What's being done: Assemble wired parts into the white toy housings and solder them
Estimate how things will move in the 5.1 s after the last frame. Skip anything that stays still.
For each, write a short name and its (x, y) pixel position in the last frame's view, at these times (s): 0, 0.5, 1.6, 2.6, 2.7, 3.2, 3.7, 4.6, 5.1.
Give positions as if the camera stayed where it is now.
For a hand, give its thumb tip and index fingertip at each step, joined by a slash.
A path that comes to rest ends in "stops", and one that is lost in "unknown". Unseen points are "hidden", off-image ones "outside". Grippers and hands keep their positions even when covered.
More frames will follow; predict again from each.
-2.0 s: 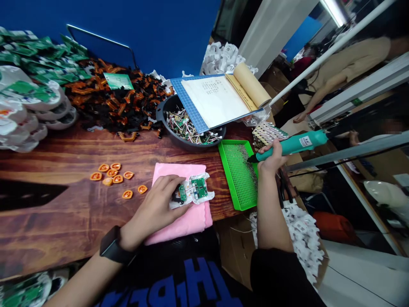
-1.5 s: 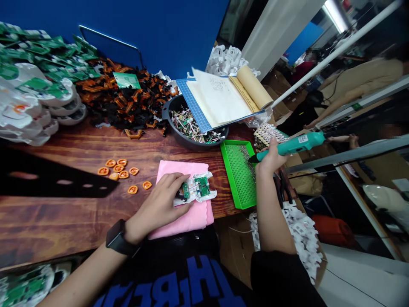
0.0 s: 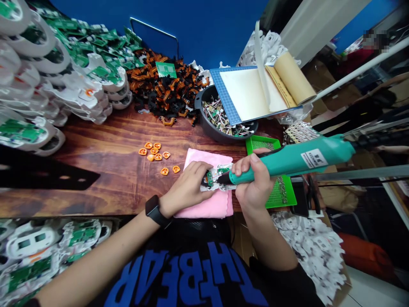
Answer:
teal electric screwdriver: (288, 160) hidden (329, 146) (362, 160) (350, 164) (345, 173) (344, 180) (337, 149) (330, 147)
left hand: (215, 189)/(214, 172) (215, 190)/(216, 172) (215, 185)/(214, 167) (219, 188)/(218, 169) (223, 188)/(224, 175) (224, 192)/(229, 191) (225, 198)/(230, 197) unknown

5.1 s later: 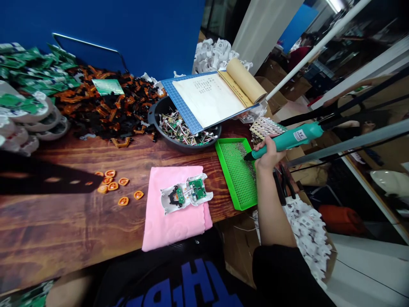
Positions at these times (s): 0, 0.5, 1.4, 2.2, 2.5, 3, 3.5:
teal electric screwdriver: (285, 142) (307, 147) (212, 155) (290, 138) (289, 140) (282, 140) (280, 139)
right hand: (268, 136)/(268, 140) (283, 141)/(283, 142) (173, 165)/(181, 159) (271, 134)/(274, 134) (271, 136)/(273, 137) (266, 134)/(268, 136) (267, 132)/(268, 136)

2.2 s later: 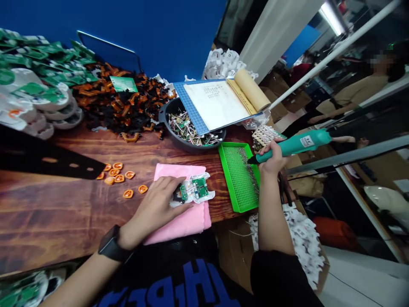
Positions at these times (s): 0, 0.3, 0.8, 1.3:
teal electric screwdriver: (291, 146) (290, 147) (283, 147) (281, 146)

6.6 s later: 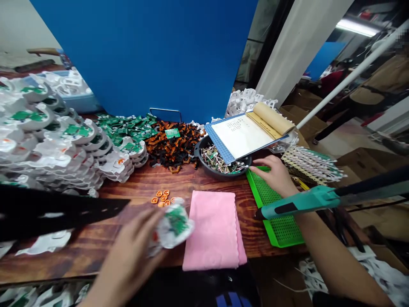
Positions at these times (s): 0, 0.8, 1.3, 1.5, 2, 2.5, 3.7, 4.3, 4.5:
white toy housing with green board: (170, 228) (211, 229) (208, 234) stops
small wired circuit board: hidden (249, 158) (243, 210) (238, 253) (210, 226) (228, 212) (228, 199) (209, 211) (208, 212)
black and orange plastic piece: hidden hidden hidden hidden hidden hidden (199, 194) (202, 212) (203, 212)
left hand: (163, 243)/(164, 212) (213, 245)/(215, 216) (214, 232)/(226, 239) (242, 275)/(244, 265) (211, 233)/(215, 234) (185, 180)/(182, 176) (202, 199)/(196, 192) (206, 222)/(200, 213) (206, 220)/(202, 213)
right hand: (252, 167)/(255, 163) (249, 156)/(251, 161) (357, 258)/(332, 264) (244, 250)/(241, 258) (211, 229)/(209, 228) (228, 216)/(228, 219) (231, 203)/(229, 205) (212, 213)/(209, 208) (210, 215)/(208, 210)

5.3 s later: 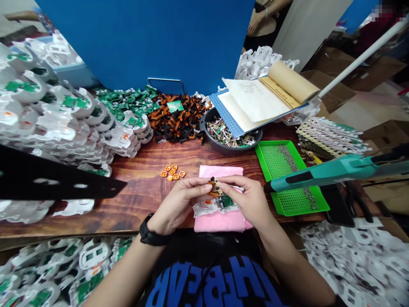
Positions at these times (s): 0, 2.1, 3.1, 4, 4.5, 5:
white toy housing with green board: (217, 204) (217, 204) (214, 186) (219, 182) (220, 181) (217, 178)
black and orange plastic piece: (212, 184) (218, 194) (208, 195) (217, 197) (217, 195) (217, 192)
left hand: (214, 190)/(214, 182) (219, 189)/(222, 194) (208, 192)/(209, 184) (215, 191)/(216, 189) (213, 192)/(215, 190) (211, 190)/(212, 190)
right hand: (219, 184)/(216, 179) (235, 193)/(227, 190) (218, 198)/(214, 198) (222, 194)/(222, 194) (223, 193)/(223, 191) (214, 194)/(220, 188)

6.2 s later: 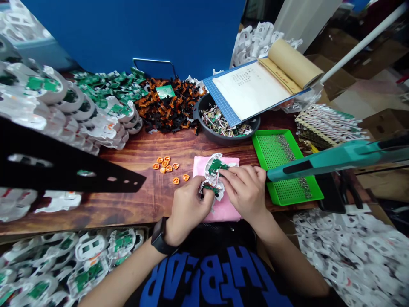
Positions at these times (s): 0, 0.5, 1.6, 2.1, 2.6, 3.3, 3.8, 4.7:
teal electric screwdriver: (325, 160) (325, 160) (325, 160) (325, 160) (325, 160) (325, 160) (386, 109) (328, 112)
white toy housing with green board: (214, 177) (215, 177) (217, 179) (222, 182) (221, 182) (233, 187) stops
small wired circuit board: (210, 188) (212, 190) (210, 191) (219, 195) (219, 195) (224, 190) (222, 187) (222, 187)
black and orange plastic piece: (205, 193) (206, 194) (205, 195) hidden hidden hidden (217, 188) (216, 188)
left hand: (205, 189)/(208, 185) (207, 189)/(210, 185) (205, 191)/(209, 187) (213, 189)/(214, 166) (216, 184)/(212, 168) (230, 199)/(233, 175) (226, 196)/(227, 175) (226, 197)/(227, 176)
right hand: (223, 178)/(219, 172) (222, 180)/(217, 175) (226, 184)/(232, 170) (223, 186)/(230, 168) (221, 184)/(228, 169) (291, 180)/(308, 162) (354, 108)/(367, 105) (311, 109)/(332, 107)

